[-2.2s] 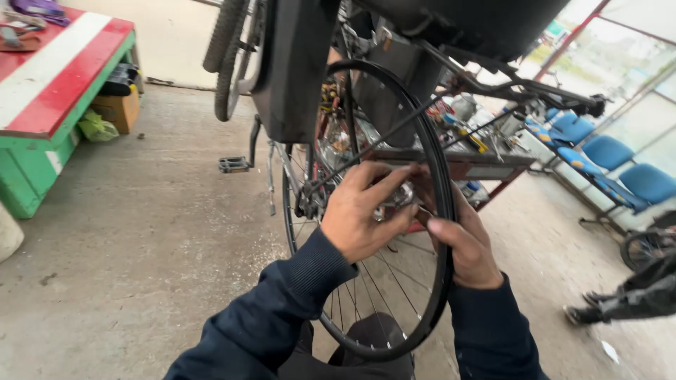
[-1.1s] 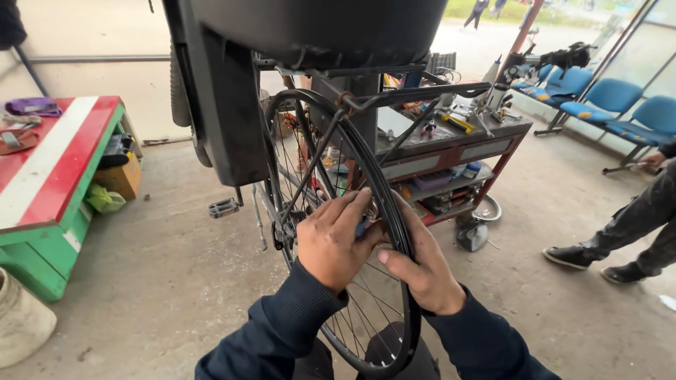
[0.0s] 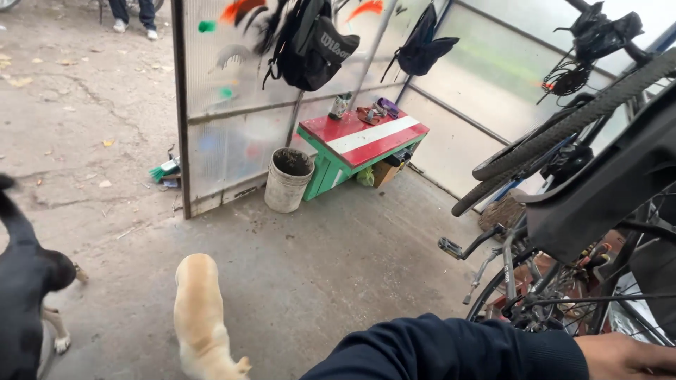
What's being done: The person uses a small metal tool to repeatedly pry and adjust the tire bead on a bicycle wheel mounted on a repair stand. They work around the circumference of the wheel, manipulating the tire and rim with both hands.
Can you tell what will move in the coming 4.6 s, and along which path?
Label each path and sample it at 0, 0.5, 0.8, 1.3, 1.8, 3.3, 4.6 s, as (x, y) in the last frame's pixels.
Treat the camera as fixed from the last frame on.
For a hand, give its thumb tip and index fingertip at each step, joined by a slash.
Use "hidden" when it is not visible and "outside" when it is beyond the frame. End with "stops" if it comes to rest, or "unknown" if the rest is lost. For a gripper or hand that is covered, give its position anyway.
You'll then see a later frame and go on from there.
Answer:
small silver spoke wrench: hidden hidden hidden outside (674, 353) hidden outside
black spoked bicycle wheel without tire: hidden hidden hidden (575, 368) (607, 350) (595, 374) (629, 356)
left hand: (661, 377)/(675, 364) (651, 368)/(667, 358) outside/(655, 378) outside outside outside outside

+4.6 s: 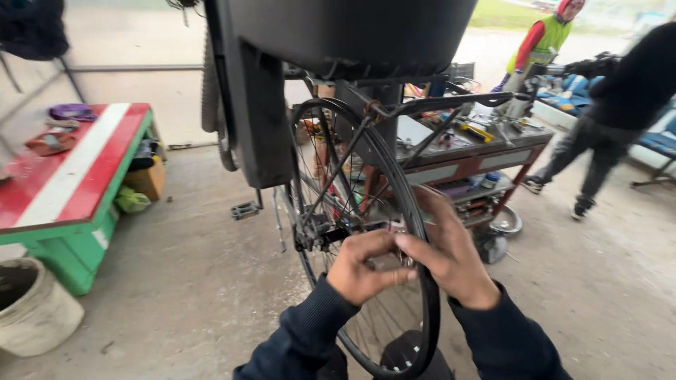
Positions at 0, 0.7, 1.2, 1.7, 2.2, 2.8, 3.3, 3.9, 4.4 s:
small silver spoke wrench: (402, 253) (380, 206) (387, 208) (389, 213) (386, 215) (386, 221) (397, 280) (389, 227) hidden
black spoked bicycle wheel without tire: (361, 237) (349, 229) (363, 220) (368, 218) (364, 224) (362, 225) (359, 230) (358, 231) (394, 203)
left hand: (412, 279)/(409, 239) (395, 216)/(379, 191) (398, 220)/(384, 189) (383, 220)/(385, 199) (387, 218)/(389, 197) (380, 212)/(392, 207) (391, 276)/(394, 261) (383, 229)/(380, 218) (367, 226)/(367, 220)
right hand: (404, 238)/(409, 195) (405, 239)/(394, 201) (407, 242)/(400, 195) (408, 250)/(407, 192) (403, 250)/(413, 200) (406, 261)/(418, 217) (393, 228)/(386, 202) (399, 257)/(393, 231) (410, 254)/(413, 228)

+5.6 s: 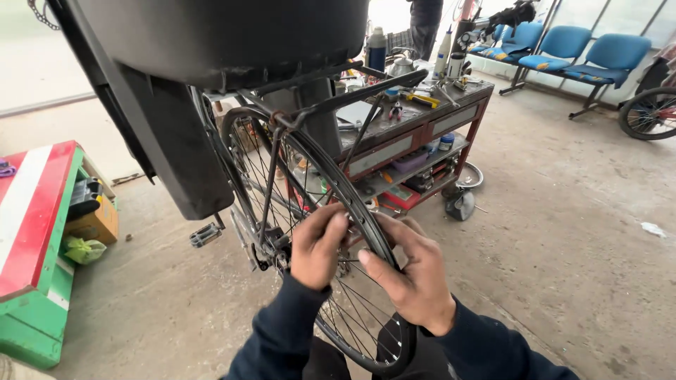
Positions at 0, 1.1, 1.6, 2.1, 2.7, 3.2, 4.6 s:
small silver spoke wrench: (346, 224) (360, 239) (324, 252) (335, 221) (352, 233) (356, 235) (343, 232)
black spoked bicycle wheel without tire: (317, 241) (318, 245) (300, 249) (307, 243) (308, 241) (310, 241) (325, 232)
left hand: (339, 221)/(343, 207) (354, 226)/(365, 218) (342, 271)/(321, 230) (349, 234)/(332, 207) (342, 231)/(349, 213) (351, 236)/(355, 218) (353, 246)/(340, 212)
right hand: (364, 259)/(366, 214) (383, 276)/(366, 258) (355, 251)/(338, 204) (375, 254)/(362, 209) (369, 265)/(372, 207) (377, 284)/(372, 254) (368, 279)/(361, 222)

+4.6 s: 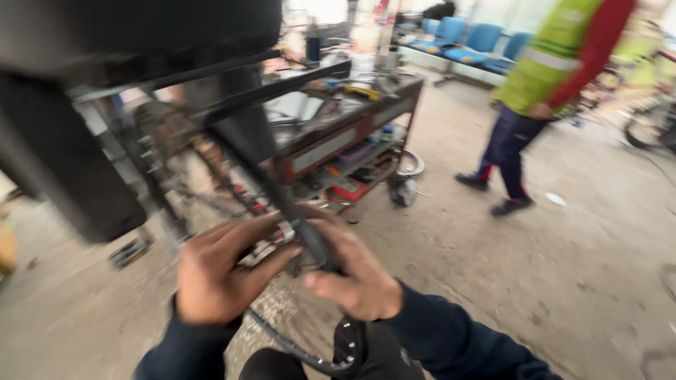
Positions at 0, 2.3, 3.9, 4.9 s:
black spoked bicycle wheel without tire: (259, 237) (267, 234) (290, 234) (247, 239)
right hand: (310, 285)/(299, 222) (286, 309)/(277, 264) (319, 277)/(309, 241) (311, 316)/(314, 258)

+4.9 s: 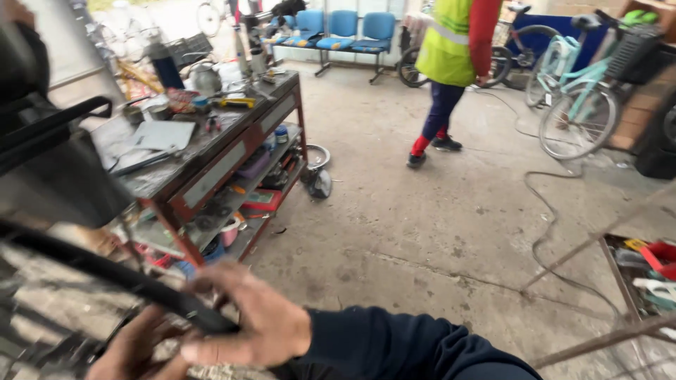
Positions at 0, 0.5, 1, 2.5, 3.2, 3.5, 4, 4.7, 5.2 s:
small silver spoke wrench: hidden (109, 340) (113, 313) hidden hidden (123, 355) (92, 316) (124, 300) (130, 304)
black spoked bicycle wheel without tire: (84, 317) (73, 348) (92, 339) (141, 287) (82, 345) (64, 363) (78, 359) (86, 343) (84, 344)
right hand: (196, 362)/(189, 299) (166, 337)/(125, 286) (190, 329)/(160, 281) (198, 300)/(175, 280) (152, 326)/(140, 271) (139, 328)/(98, 271) (185, 341)/(136, 271) (176, 343)/(145, 263) (171, 351)/(134, 270)

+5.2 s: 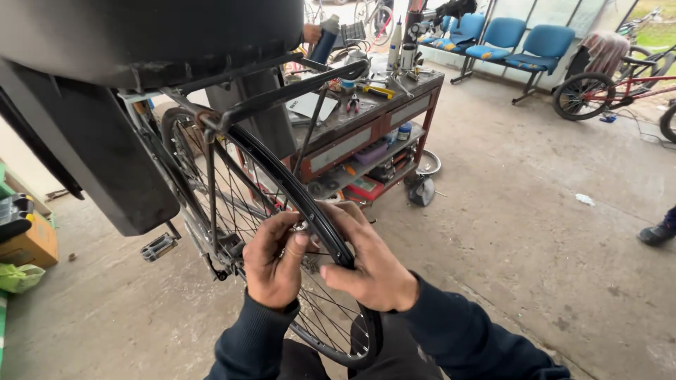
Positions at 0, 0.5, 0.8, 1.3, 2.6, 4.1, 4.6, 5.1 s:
small silver spoke wrench: (299, 227) (318, 244) (298, 271) (294, 226) (311, 232) (280, 235) (293, 223) (305, 229)
black spoked bicycle wheel without tire: (277, 241) (274, 246) (266, 248) (259, 250) (281, 246) (262, 249) (268, 245) (266, 240)
left hand: (304, 234)/(298, 216) (326, 258)/(314, 228) (317, 278)/(288, 248) (307, 241)/(284, 216) (312, 235)/(323, 215) (298, 247)/(266, 207) (307, 235)/(285, 207) (314, 236)/(304, 207)
right hand: (327, 274)/(318, 202) (333, 282)/(328, 238) (321, 251)/(300, 204) (331, 262)/(311, 219) (342, 262)/(318, 234) (328, 265)/(304, 195) (344, 275)/(320, 210) (334, 282)/(325, 200)

